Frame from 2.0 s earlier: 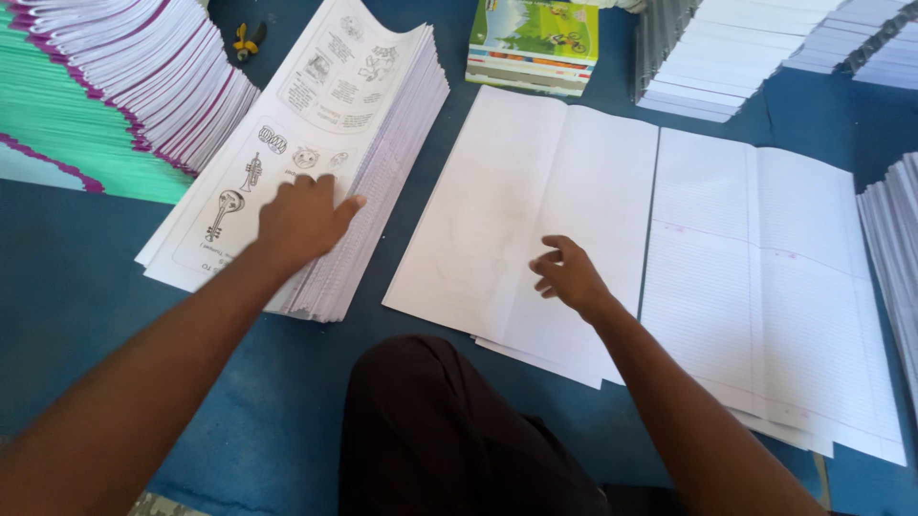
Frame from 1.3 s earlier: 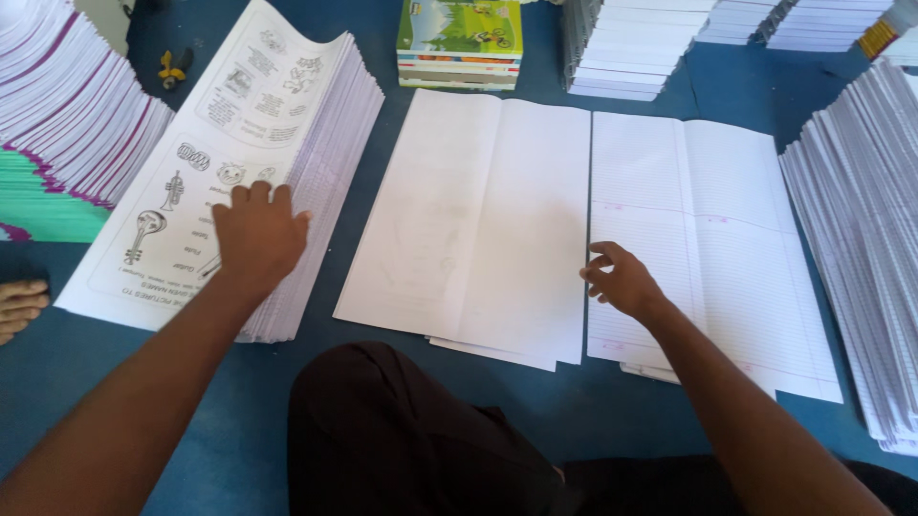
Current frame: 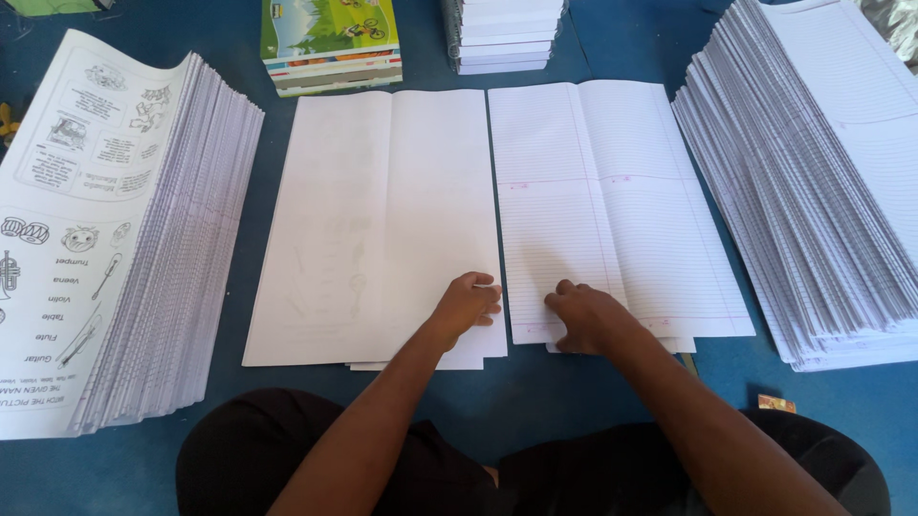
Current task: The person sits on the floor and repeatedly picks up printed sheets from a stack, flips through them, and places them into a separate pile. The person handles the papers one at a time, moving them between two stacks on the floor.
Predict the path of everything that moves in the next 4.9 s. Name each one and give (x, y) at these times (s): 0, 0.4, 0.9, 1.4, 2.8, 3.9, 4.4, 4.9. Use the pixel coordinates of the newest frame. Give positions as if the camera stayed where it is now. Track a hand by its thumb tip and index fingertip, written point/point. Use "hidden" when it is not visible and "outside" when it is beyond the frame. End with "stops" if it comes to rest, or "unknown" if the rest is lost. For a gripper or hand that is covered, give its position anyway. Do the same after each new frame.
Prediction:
open ruled paper sheet: (608, 212) (605, 212) (608, 211) (609, 210) (604, 211) (601, 211) (593, 211) (547, 215)
folded bundle of ruled sheets: (853, 136) (853, 136) (853, 136) (853, 136) (892, 129) (887, 112) (769, 115) (661, 191)
left hand: (499, 288)/(490, 281) (499, 287)/(496, 285) (508, 290)/(506, 284) (507, 252)/(509, 270) (523, 254)/(517, 261) (521, 252)/(517, 261) (505, 253)/(503, 263) (498, 253)/(489, 258)
right hand: (563, 351)/(555, 306) (570, 317)/(575, 319) (580, 299)/(601, 309) (589, 278)/(605, 288) (812, 209)/(870, 202) (867, 157)/(878, 164) (803, 67)/(828, 35) (688, 183)/(707, 167)

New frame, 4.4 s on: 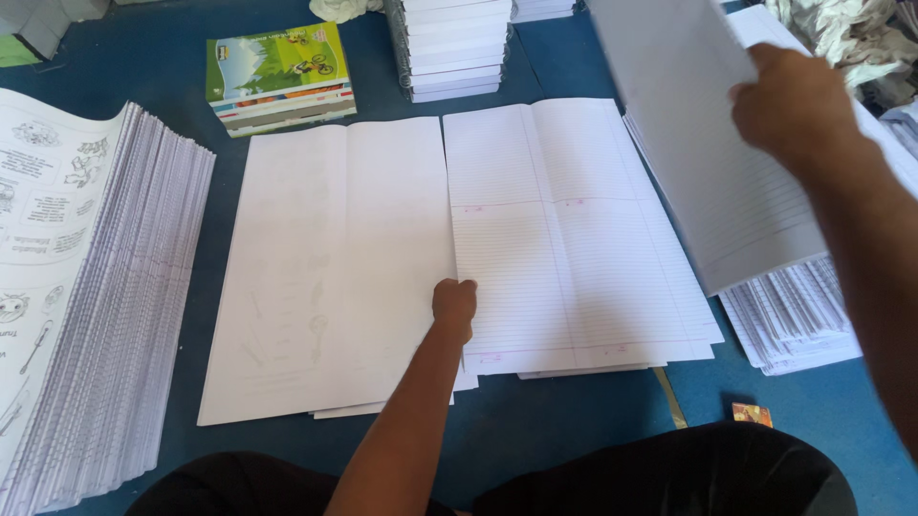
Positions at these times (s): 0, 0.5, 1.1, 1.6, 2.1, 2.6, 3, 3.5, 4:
open ruled paper sheet: (562, 234) (517, 240) (549, 232) (549, 237) (550, 237) (550, 238) (553, 232) (567, 236) (591, 246)
folded bundle of ruled sheets: (710, 143) (616, 219) (635, 229) (635, 234) (633, 234) (630, 237) (630, 236) (623, 243) hidden
left hand: (474, 284)/(473, 294) (467, 284)/(459, 289) (481, 265)/(472, 270) (473, 273)/(465, 279) (476, 271)/(467, 278) (502, 260)/(499, 276) (555, 246)/(558, 258) (595, 278)/(587, 293) (597, 264)/(610, 297)
right hand: (740, 94)/(761, 62) (645, 207)/(663, 189) (661, 229)/(673, 217) (665, 241)/(671, 227) (665, 241)/(667, 227) (664, 244)/(671, 232) (659, 248)/(664, 252) (641, 242)/(634, 272) (626, 263)/(634, 277)

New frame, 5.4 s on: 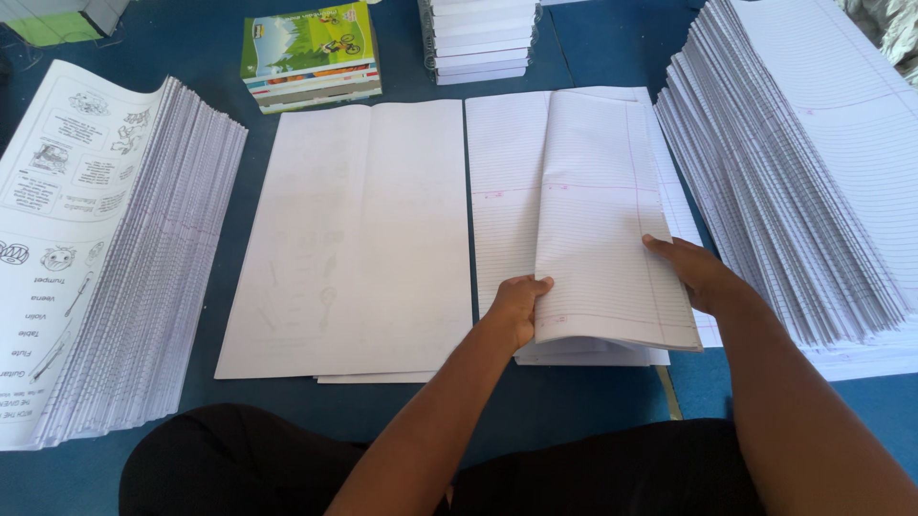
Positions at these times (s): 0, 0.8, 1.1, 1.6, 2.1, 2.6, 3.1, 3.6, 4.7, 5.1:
open ruled paper sheet: (602, 218) (600, 217) (582, 203) (503, 195) (420, 228) (412, 244) stops
sheet printed with musical instruments: (360, 236) (360, 236) (360, 236) (360, 236) (332, 253) stops
left hand: (548, 278)/(551, 282) (546, 290)/(543, 295) (498, 284)/(499, 288) (315, 263)/(315, 267) (228, 302)/(225, 302) (246, 318)/(229, 318) (247, 317)/(222, 311) (233, 307)/(226, 305) (230, 305)/(225, 300) (239, 297)/(233, 289)
right hand: (647, 240)/(665, 249) (638, 253)/(647, 247) (620, 234)/(623, 230) (532, 237)/(541, 226) (450, 264)/(459, 254) (440, 275)/(450, 265) stops

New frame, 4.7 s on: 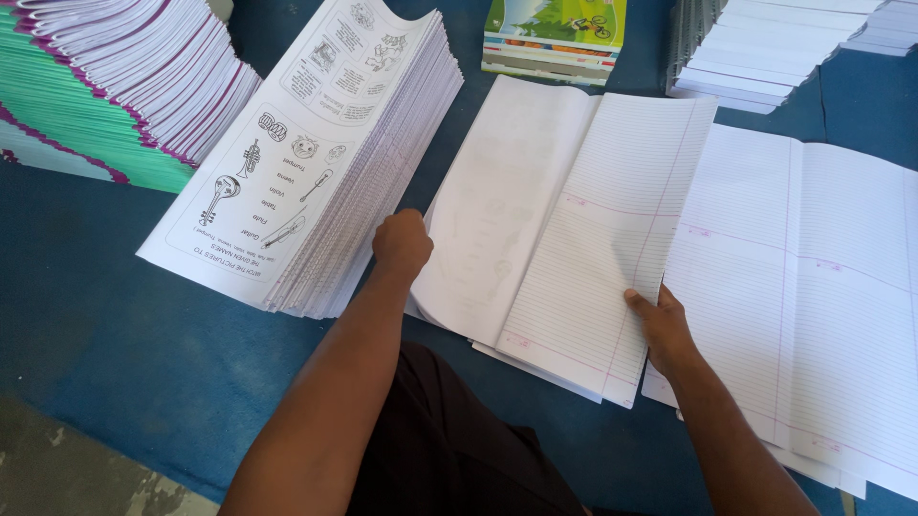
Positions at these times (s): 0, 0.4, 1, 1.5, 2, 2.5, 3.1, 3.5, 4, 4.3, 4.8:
open ruled paper sheet: (610, 247) (608, 247) (603, 245) (609, 245) (628, 268) (628, 310) hidden hidden hidden hidden hidden
sheet printed with musical instruments: (505, 218) (506, 218) (510, 210) (542, 223) (609, 204) (612, 225) (614, 240) (618, 240) (625, 239) (627, 239) (632, 252)
left hand: (422, 238)/(418, 232) (434, 235)/(428, 224) (466, 217)/(463, 225) (533, 227)/(520, 237) (595, 269)/(581, 276) (607, 281)/(591, 296) (601, 290)/(595, 293) (550, 256)/(544, 249) (571, 259)/(570, 261) (574, 263)/(573, 263) (577, 270)/(577, 271)
right hand: (629, 292)/(633, 284) (630, 289)/(635, 280) (637, 286)/(641, 277) (635, 286)/(643, 278) (632, 284)/(636, 279) (642, 276)/(642, 281) (631, 290)/(633, 282) (647, 288)/(643, 279) (659, 282)/(662, 280) (679, 270)/(672, 280) (670, 292)/(671, 285)

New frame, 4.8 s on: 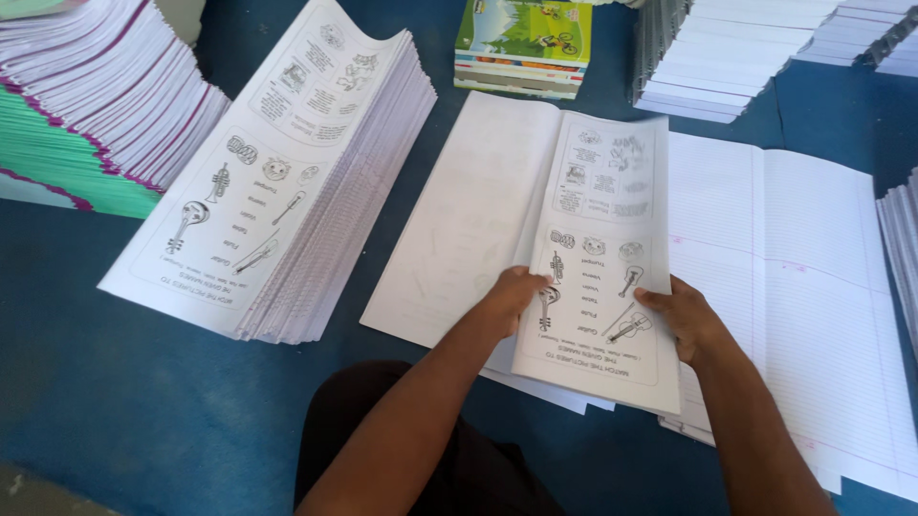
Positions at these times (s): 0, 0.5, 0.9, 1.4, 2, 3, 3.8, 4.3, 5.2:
sheet printed with musical instruments: (602, 255) (598, 195) (624, 161) (667, 140) (673, 145) (676, 149) (650, 146) (567, 108) (280, 134)
left hand: (549, 275)/(550, 276) (529, 194)/(533, 188) (551, 170)/(556, 154) (568, 169)/(574, 152) (565, 190)/(566, 172) (567, 207)/(574, 198) (541, 208)/(543, 202) (469, 136)/(471, 128) (187, 125)/(190, 115)
right hand: (639, 292)/(640, 285) (638, 275)/(635, 253) (663, 256)/(675, 232) (698, 223)/(715, 206) (680, 233)/(704, 208) (677, 234)/(688, 212) (666, 242)/(679, 216) (586, 231)/(593, 226) (286, 202)/(290, 183)

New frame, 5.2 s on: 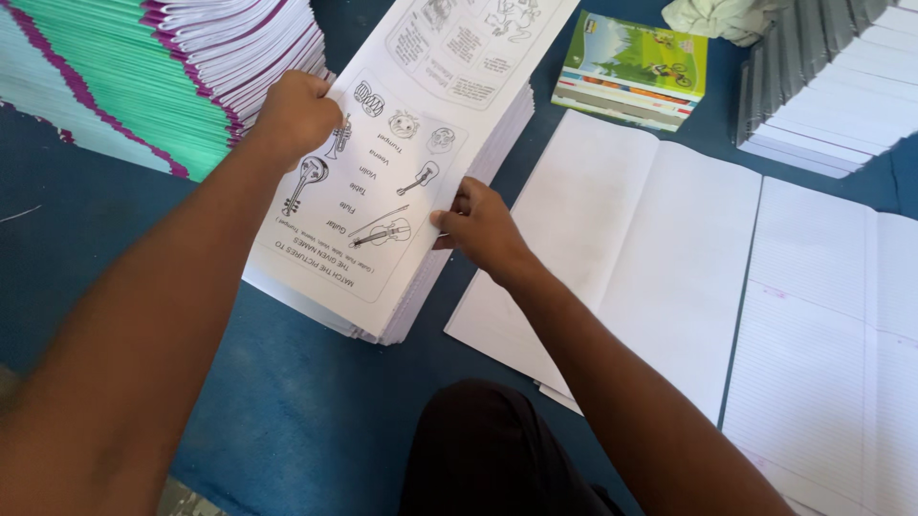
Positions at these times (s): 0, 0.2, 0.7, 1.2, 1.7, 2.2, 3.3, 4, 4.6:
sheet printed with musical instruments: (409, 136) (393, 151) (388, 162) (390, 166) (389, 165) (391, 156) stops
left hand: (338, 119)/(340, 108) (324, 133)/(327, 122) (321, 141)/(317, 134) (354, 159)/(321, 137) (356, 172)/(318, 130) (479, 173)/(469, 128) (685, 389)/(680, 355) (681, 385)/(678, 360) (682, 385)/(678, 362)
right hand: (434, 213)/(434, 193) (414, 222)/(414, 200) (410, 221)/(429, 205) (409, 226)/(451, 200) (392, 221)/(457, 195) (526, 225)/(535, 220) (783, 474)/(796, 435) (779, 486)/(789, 439) (830, 456)/(838, 466)

